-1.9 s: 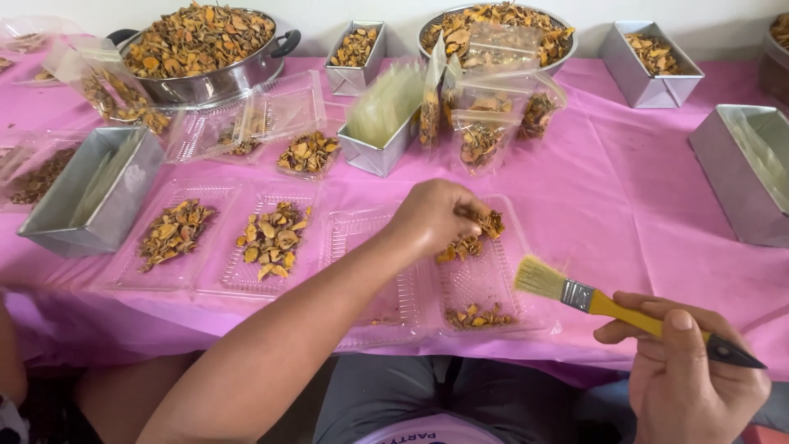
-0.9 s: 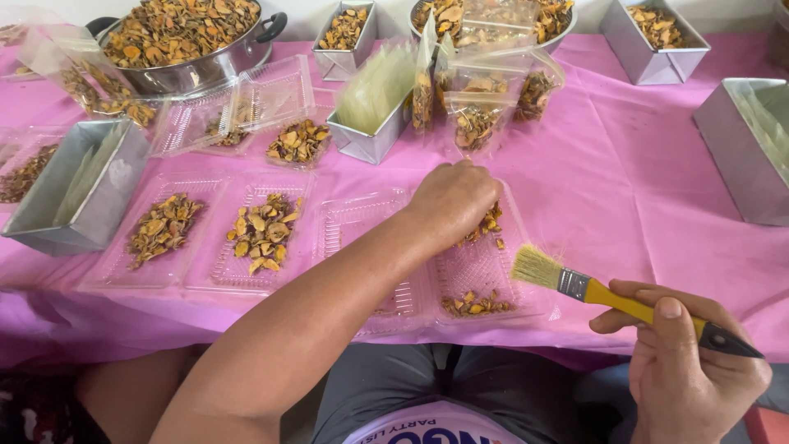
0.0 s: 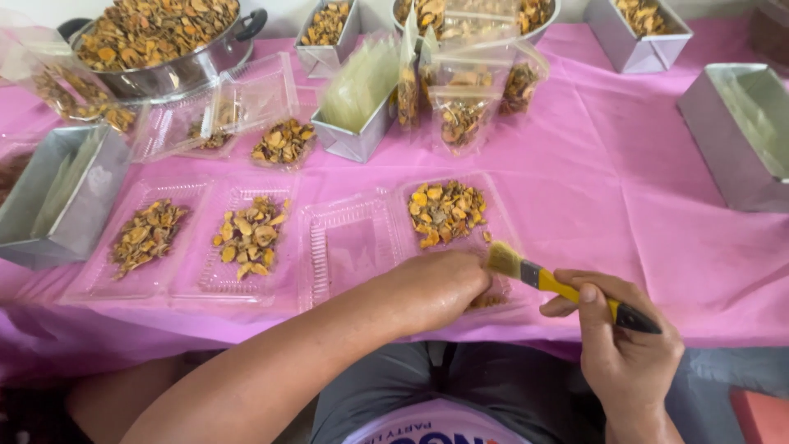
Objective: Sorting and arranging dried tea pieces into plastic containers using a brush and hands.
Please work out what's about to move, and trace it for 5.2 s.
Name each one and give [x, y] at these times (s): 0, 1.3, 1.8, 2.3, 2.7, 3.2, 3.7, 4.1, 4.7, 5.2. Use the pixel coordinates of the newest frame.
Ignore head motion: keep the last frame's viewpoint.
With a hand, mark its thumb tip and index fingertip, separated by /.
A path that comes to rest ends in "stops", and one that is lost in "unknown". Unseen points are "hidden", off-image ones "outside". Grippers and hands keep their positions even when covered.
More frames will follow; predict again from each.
yellow-handled paintbrush: [561, 286] [514, 269] [505, 269] [505, 268] [502, 268] [503, 266] [504, 265] [506, 263] [559, 286] [564, 291]
pinch of dried tea pieces: [487, 298] hidden [454, 292] [449, 292] [445, 291] [444, 295] [454, 297] [460, 292] [463, 238] [463, 224]
left hand: [456, 302]/[459, 303] [479, 306]/[460, 300] [459, 294]/[470, 304] [445, 291]/[459, 311] [456, 303]/[469, 318] [460, 301]/[441, 292] [448, 299]/[458, 311] [451, 292]/[461, 304] [471, 246]/[479, 235] [466, 223]/[471, 218]
right hand: [589, 286]/[568, 277] [489, 315]/[495, 307] [479, 314]/[485, 307] [480, 314]/[484, 305] [476, 314]/[482, 303] [481, 311]/[483, 303] [484, 312]/[484, 309] [489, 326]/[486, 304] [605, 305]/[577, 297] [622, 300]/[591, 300]

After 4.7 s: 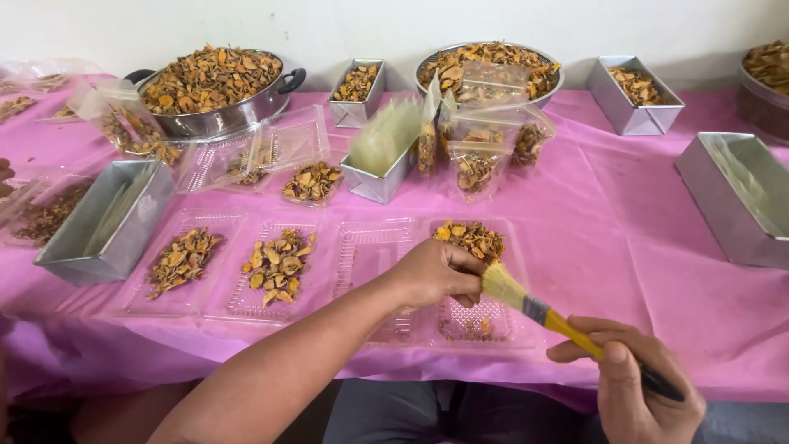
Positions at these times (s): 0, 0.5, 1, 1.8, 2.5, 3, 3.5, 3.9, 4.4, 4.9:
yellow-handled paintbrush: [567, 328] [573, 333] [597, 327] [578, 329] [556, 326] [523, 318] [503, 324] [506, 331] [517, 329] [585, 310]
pinch of dried tea pieces: [481, 277] [480, 266] [464, 223] hidden hidden hidden hidden hidden hidden hidden
left hand: [484, 288]/[492, 278] [481, 266]/[485, 261] [470, 230]/[473, 224] [475, 321]/[457, 316] [433, 323]/[447, 340] [430, 383]/[452, 363] [430, 367]/[451, 356] [434, 361]/[452, 352] [428, 359]/[448, 351] [441, 358]/[462, 350]
right hand: [611, 347]/[584, 340] [627, 344]/[598, 344] [645, 332]/[617, 335] [611, 329]/[592, 329] [580, 333]/[567, 330] [538, 331]/[532, 316] [514, 332]/[503, 317] [521, 330]/[505, 319] [533, 319]/[514, 315] [608, 307]/[591, 304]

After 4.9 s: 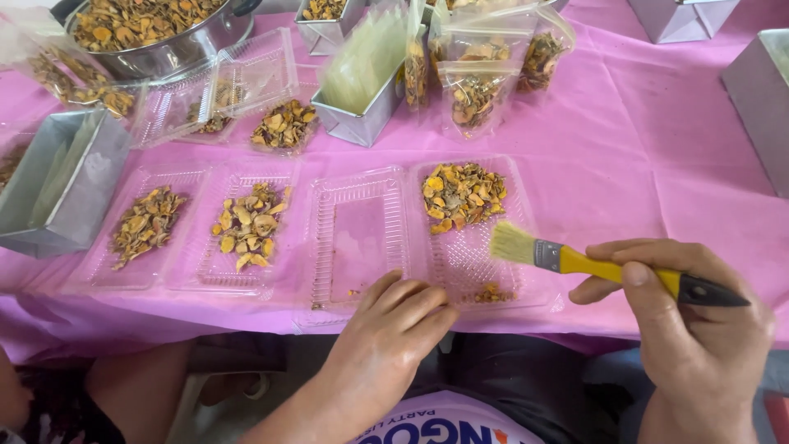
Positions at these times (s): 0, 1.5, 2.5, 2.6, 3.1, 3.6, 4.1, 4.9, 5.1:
yellow-handled paintbrush: [598, 266] [551, 262] [579, 288] [599, 286] [626, 270] [604, 283] [659, 276] [649, 282] [657, 285]
clear clamshell container with tea pieces: [412, 237] [412, 237] [412, 237] [412, 237] [412, 237] [412, 237] [412, 237] [412, 237] [430, 258]
pinch of dried tea crumbs: [489, 294] hidden [481, 202] [486, 205] [490, 207] [493, 200] [475, 173] hidden hidden
left hand: [429, 323]/[452, 315] [477, 293]/[471, 304] [481, 207]/[488, 197] [485, 209]/[489, 202] [486, 213]/[487, 206] [484, 198]/[489, 188] [484, 175]/[476, 173] [459, 162]/[468, 166] [451, 162]/[460, 164]
right hand: [627, 263]/[605, 259] [572, 270]/[564, 263] [623, 308]/[606, 292] [646, 307]/[625, 292] [670, 297]/[645, 283] [650, 289]/[624, 272] [713, 284]/[692, 280] [697, 290]/[681, 286] [709, 294]/[691, 285]

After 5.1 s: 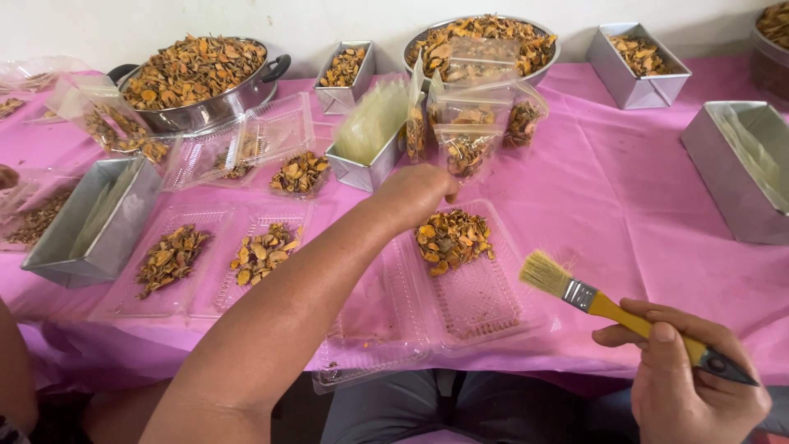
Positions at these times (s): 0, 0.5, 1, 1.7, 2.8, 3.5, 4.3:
yellow-handled paintbrush: [620, 316] [581, 322] [543, 207] [553, 211] [488, 288] [463, 268] [536, 261]
clear clamshell container with tea pieces: [422, 289] [417, 296] [499, 264] [516, 257] [492, 278] [492, 269] [492, 269]
left hand: [444, 207]/[452, 210] [406, 213]/[419, 212] [382, 356]/[439, 339] [427, 351]/[463, 315] [436, 370]/[428, 347] [419, 358]/[414, 348] [409, 351]/[411, 342]
right hand: [662, 322]/[649, 316] [598, 321]/[586, 312] [548, 222]/[538, 208] [550, 225]/[538, 218] [509, 356]/[481, 332] [485, 287]/[467, 267] [577, 296]/[538, 273]

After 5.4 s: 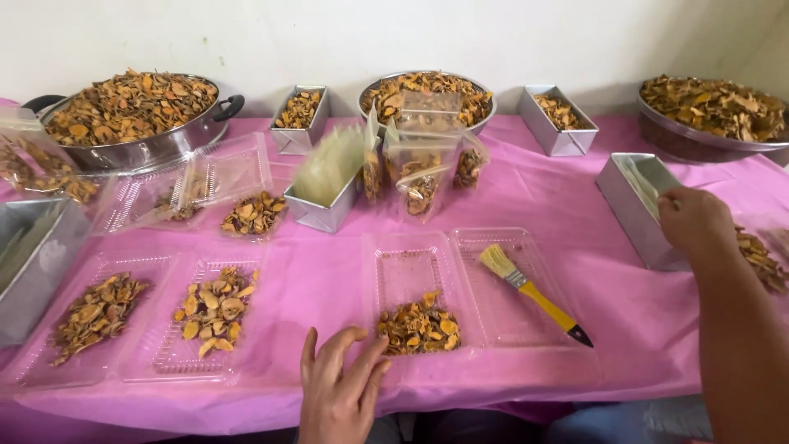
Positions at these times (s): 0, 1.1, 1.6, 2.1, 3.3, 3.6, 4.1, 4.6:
clear zip bag: hidden hidden hidden hidden [668, 206] [683, 166] [497, 241] [449, 277]
left hand: [387, 366]/[382, 343] [354, 323]/[374, 314] [362, 330]/[377, 320] [358, 330]/[374, 319] [357, 327]/[369, 318] [356, 327]/[366, 315] [423, 319]/[383, 238] [438, 345]/[434, 237]
right hand: [664, 201]/[660, 203] [660, 219]/[666, 224] [665, 222]/[670, 226] [657, 212]/[664, 222] [667, 205]/[669, 209] [731, 179]/[726, 190] [560, 200]/[548, 210] [444, 243]/[421, 245]

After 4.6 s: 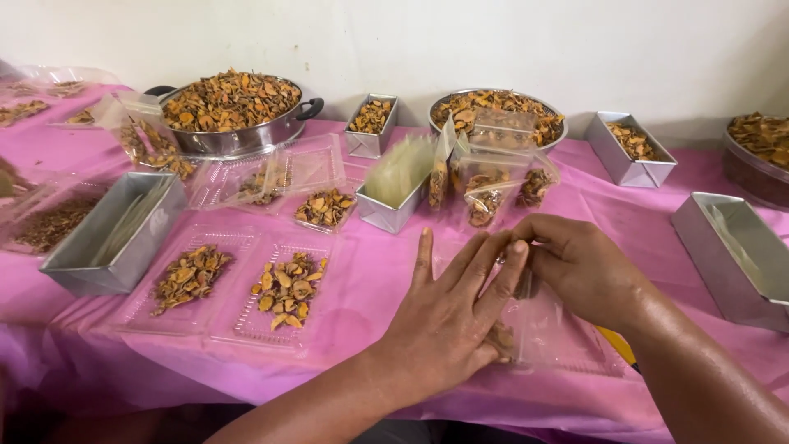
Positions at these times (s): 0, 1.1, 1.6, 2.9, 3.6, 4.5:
clear zip bag: [524, 290] [502, 329] [494, 337] [538, 325] [477, 322] [435, 324]
left hand: [502, 356]/[522, 248] [492, 388]/[494, 251] [475, 381]/[496, 278] [491, 436]/[476, 254] [435, 339]/[445, 252] [427, 354]/[428, 263]
right hand: [520, 257]/[497, 256] [544, 323]/[513, 282] [489, 345]/[476, 310] [531, 317]/[517, 304] [474, 315]/[463, 307] [467, 302]/[449, 293]

